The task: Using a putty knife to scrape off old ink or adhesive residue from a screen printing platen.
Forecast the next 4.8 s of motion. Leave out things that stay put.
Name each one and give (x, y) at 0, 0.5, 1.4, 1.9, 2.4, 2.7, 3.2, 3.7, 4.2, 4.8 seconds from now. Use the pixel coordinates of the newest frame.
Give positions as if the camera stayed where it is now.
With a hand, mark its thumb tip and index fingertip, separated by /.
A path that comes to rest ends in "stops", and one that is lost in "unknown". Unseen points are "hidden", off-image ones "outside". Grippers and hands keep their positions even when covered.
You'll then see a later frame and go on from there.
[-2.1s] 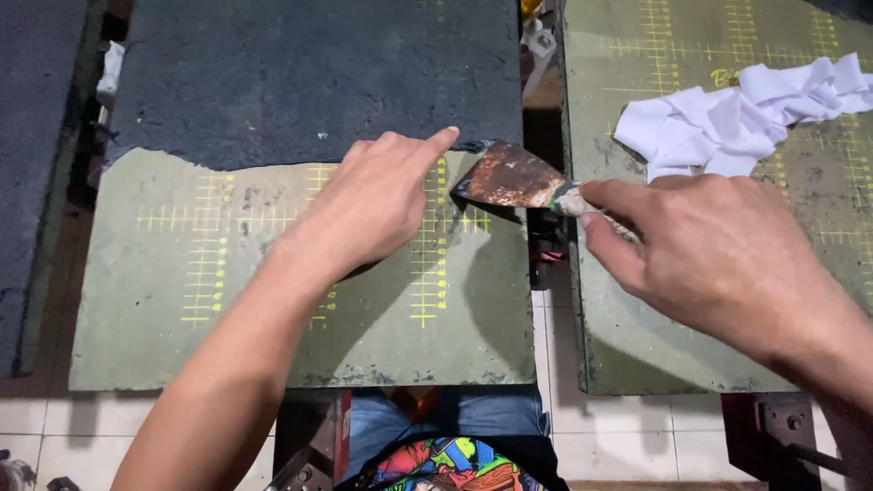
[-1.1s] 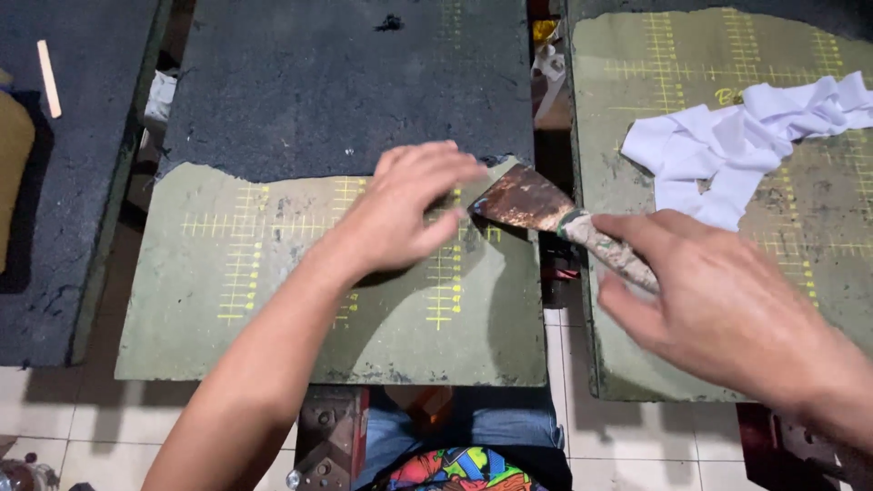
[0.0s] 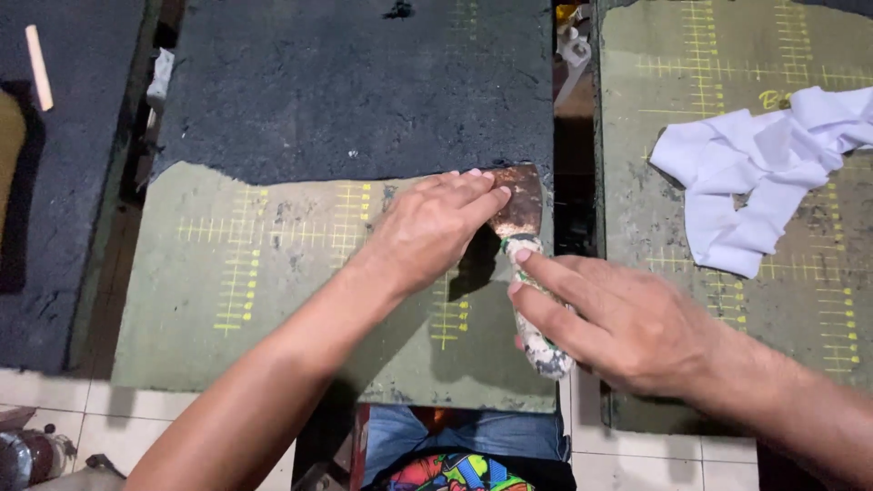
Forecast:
rusty putty knife with paint-crusted handle: (520, 245) (527, 255) (527, 250) (529, 254) (508, 247) (508, 253) (488, 286) (474, 260) (462, 286) (431, 263)
left hand: (474, 217)/(503, 192) (482, 217)/(505, 203) (477, 219)/(504, 197) (482, 212)/(505, 190) (464, 217)/(489, 192) (462, 215)/(487, 186) (437, 246)/(468, 222) (443, 221)/(457, 197) (421, 241)/(440, 215) (398, 221)/(417, 198)
right hand: (546, 325)/(519, 297) (541, 327)/(524, 265) (558, 323)/(540, 291) (543, 335)/(537, 329) (521, 312)/(513, 295) (517, 320)/(504, 326) (495, 378)/(494, 363) (472, 329)/(463, 333) (455, 392)/(465, 376) (430, 322)/(413, 339)

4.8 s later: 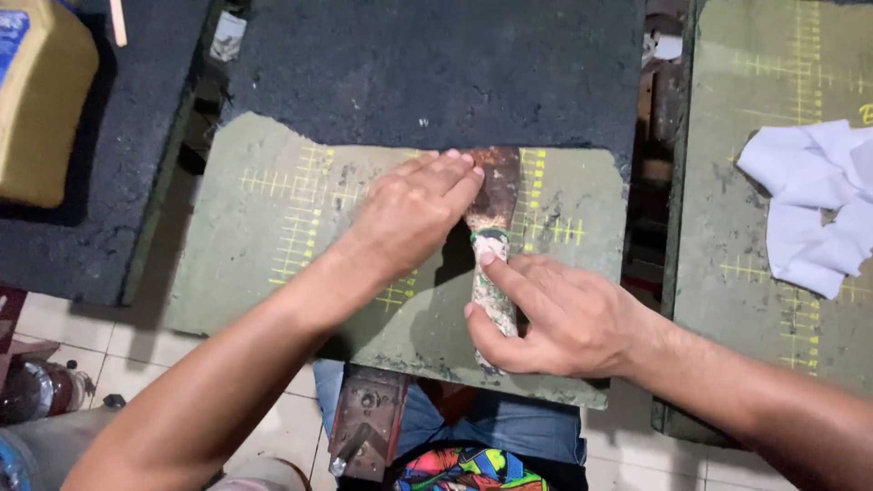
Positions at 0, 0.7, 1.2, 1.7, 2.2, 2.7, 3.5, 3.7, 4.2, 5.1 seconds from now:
rusty putty knife with paint-crusted handle: (490, 240) (461, 241) (455, 229) (452, 241) (421, 228) (425, 230) (447, 231) (440, 226) (388, 236) (368, 239)
left hand: (453, 194)/(477, 172) (434, 193)/(450, 184) (433, 186)/(451, 164) (430, 196)/(447, 179) (408, 186)/(423, 169) (414, 175)/(426, 158) (434, 174)/(445, 164) (431, 165)/(443, 154) (371, 182)/(386, 178) (365, 177)/(375, 167)
right hand: (487, 299)/(473, 314) (464, 332)/(426, 311) (440, 289)/(426, 302) (428, 324)/(432, 318) (395, 294)/(389, 292) (407, 329)/(388, 324) (427, 302)/(404, 309) (419, 313)/(398, 306) (372, 329)/(339, 308) (337, 333)/(314, 326)

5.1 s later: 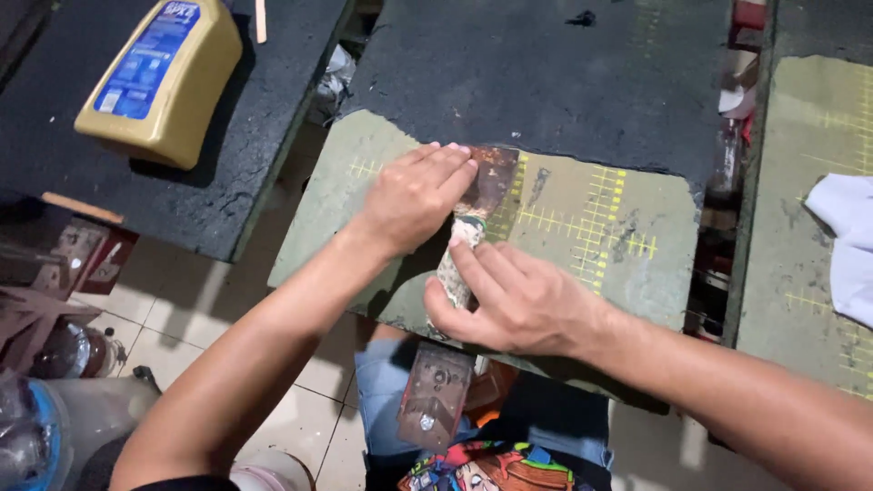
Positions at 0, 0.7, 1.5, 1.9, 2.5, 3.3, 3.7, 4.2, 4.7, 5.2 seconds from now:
rusty putty knife with paint-crusted handle: (469, 224) (442, 210) (452, 215) (460, 211) (452, 197) (405, 207) (409, 198) (391, 201) (399, 185) (392, 201)
left hand: (466, 173)/(472, 167) (433, 168)/(442, 166) (444, 173)/(453, 171) (448, 164)/(456, 168) (435, 145)/(452, 137) (393, 166)/(413, 164) (401, 153)/(411, 158) (383, 168)/(395, 168) (393, 160)/(392, 157) (374, 165)/(387, 161)
right hand: (443, 297)/(425, 288) (425, 271)/(405, 255) (433, 280)/(410, 265) (445, 266)/(414, 259) (439, 277)/(413, 274) (350, 316)/(361, 275) (350, 285)/(366, 264) (325, 272)/(352, 268) (315, 239)/(336, 239) (317, 289)/(346, 279)

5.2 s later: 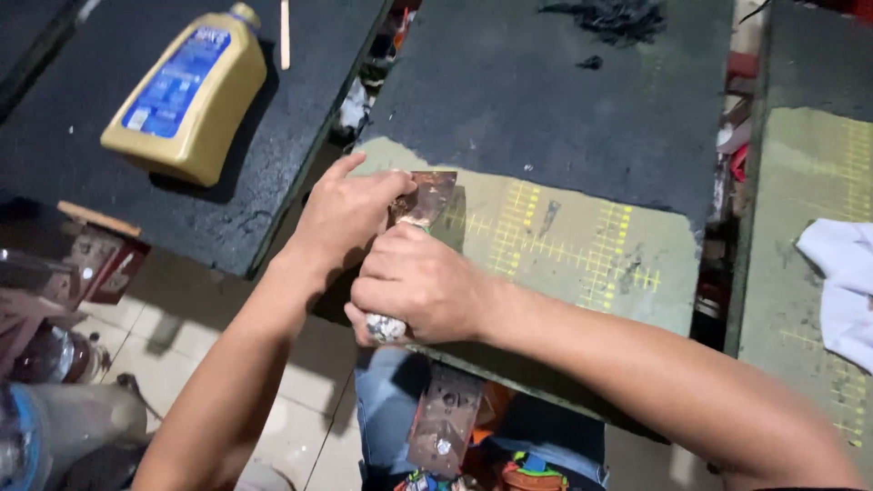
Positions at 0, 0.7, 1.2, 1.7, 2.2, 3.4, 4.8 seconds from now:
rusty putty knife with paint-crusted handle: (413, 229) (404, 209) (404, 220) (408, 208) (401, 206) (505, 256) (788, 325)
left hand: (393, 192)/(406, 188) (404, 188)/(405, 173) (396, 180)/(403, 184) (397, 184)/(406, 180) (390, 189)/(405, 175) (483, 203)/(468, 205) (563, 256)/(566, 209)
right hand: (344, 315)/(370, 304) (334, 273)/(354, 269) (340, 305)/(364, 293) (343, 267)/(358, 264) (325, 282)/(352, 274) (500, 387)/(464, 301) (817, 366)/(802, 322)

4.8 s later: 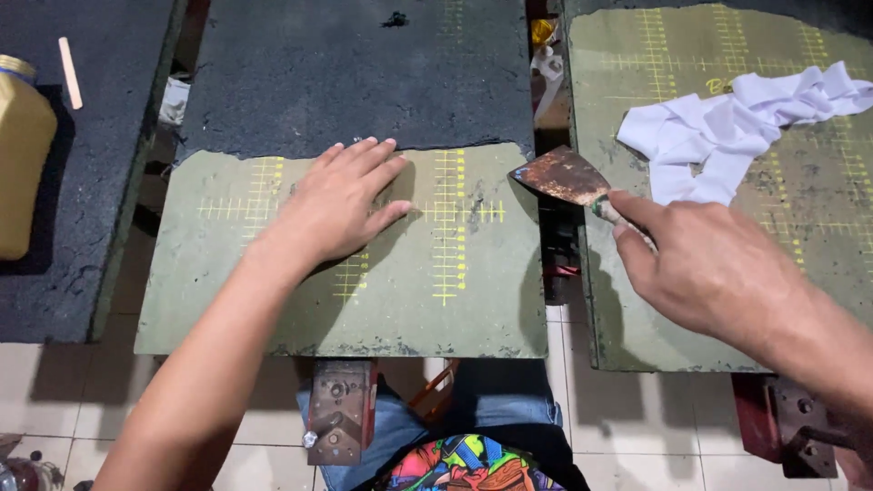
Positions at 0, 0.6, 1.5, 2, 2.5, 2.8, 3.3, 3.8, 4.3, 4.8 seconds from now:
rusty putty knife with paint-crusted handle: (600, 203) (584, 174) (592, 182) (566, 177) (574, 145) (586, 164) (550, 179) (560, 165) (541, 187) (536, 177)
right hand: (623, 231)/(616, 197) (606, 187)/(592, 167) (610, 202)/(601, 176) (582, 189)/(572, 173) (606, 163)/(596, 145) (618, 188)/(605, 169) (576, 199)/(568, 174) (583, 183)/(571, 156) (558, 211)/(548, 188) (560, 201)/(550, 167)

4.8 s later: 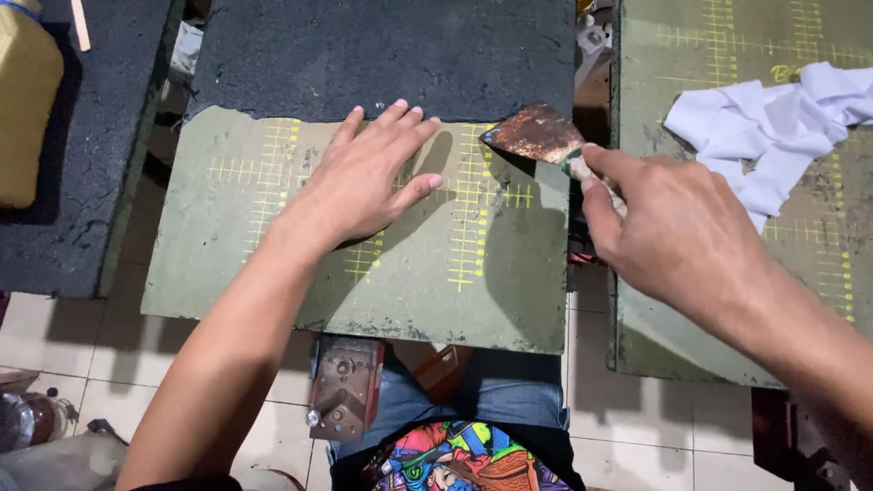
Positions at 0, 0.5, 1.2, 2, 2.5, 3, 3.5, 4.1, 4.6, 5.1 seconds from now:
rusty putty knife with paint-crusted handle: (573, 162) (597, 146) (563, 176) (553, 176) (543, 178) (581, 156) (525, 162) (532, 167) (569, 154) (620, 129)
left hand: (438, 179)/(438, 123) (433, 180)/(429, 128) (440, 180)/(432, 116) (434, 185)/(431, 127) (444, 183)/(434, 123) (441, 182)/(430, 115) (441, 185)/(433, 123) (445, 182)/(432, 117) (427, 186)/(419, 115) (480, 127)/(448, 38)
right hand: (598, 191)/(590, 152) (628, 157)/(624, 147) (583, 211)/(574, 160) (569, 205)/(557, 170) (556, 213)/(553, 175) (604, 175)/(593, 147) (551, 181)/(555, 219) (543, 189)/(543, 149) (606, 167)/(581, 154) (665, 181)/(665, 130)

